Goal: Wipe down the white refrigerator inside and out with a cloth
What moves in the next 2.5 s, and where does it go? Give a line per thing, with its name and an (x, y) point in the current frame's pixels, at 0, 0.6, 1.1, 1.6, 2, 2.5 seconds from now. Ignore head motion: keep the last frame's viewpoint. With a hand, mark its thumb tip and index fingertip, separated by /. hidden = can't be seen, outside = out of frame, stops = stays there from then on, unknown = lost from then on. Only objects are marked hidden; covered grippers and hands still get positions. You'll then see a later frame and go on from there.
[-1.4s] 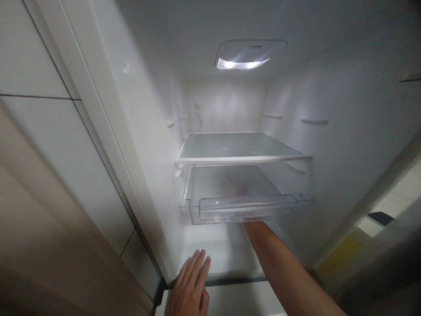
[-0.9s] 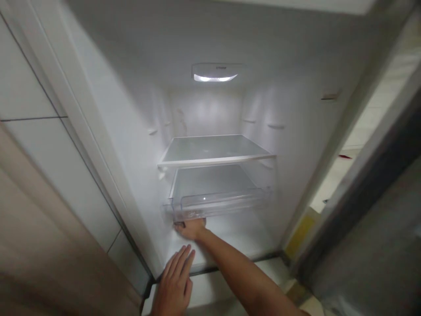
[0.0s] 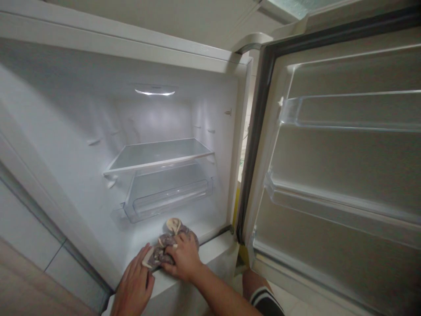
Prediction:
brown and cream patterned cloth: (168, 245) (172, 260) (173, 256) (198, 246) (168, 260) (186, 251)
left hand: (149, 272)/(151, 250) (148, 275)/(154, 252) (148, 275)/(151, 253) (153, 274)/(155, 254) (152, 283)/(151, 273) (154, 294)/(172, 286)
right hand: (159, 268)/(164, 254) (161, 286)/(166, 271) (158, 277)/(162, 262) (197, 252)/(203, 232) (167, 279)/(170, 255) (188, 262)/(188, 241)

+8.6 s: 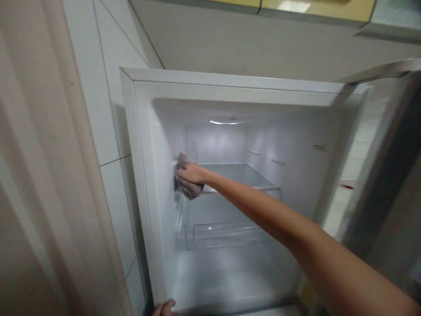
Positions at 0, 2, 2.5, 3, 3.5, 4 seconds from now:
brown and cream patterned cloth: hidden (234, 173) (229, 189) outside outside outside

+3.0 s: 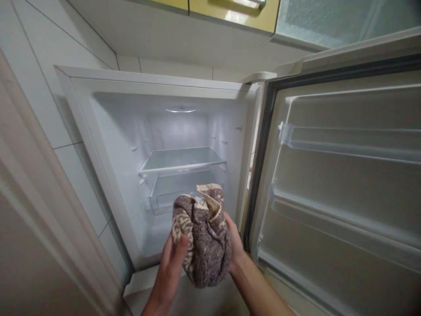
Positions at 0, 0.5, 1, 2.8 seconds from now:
brown and cream patterned cloth: (203, 237) (184, 238) (195, 268) (178, 263)
left hand: (186, 231)/(187, 222) (160, 208)/(155, 205) (174, 221)/(157, 209) unknown
right hand: (214, 207)/(199, 208) (232, 234)/(229, 222) (209, 230)/(212, 243) (234, 223)/(223, 207)

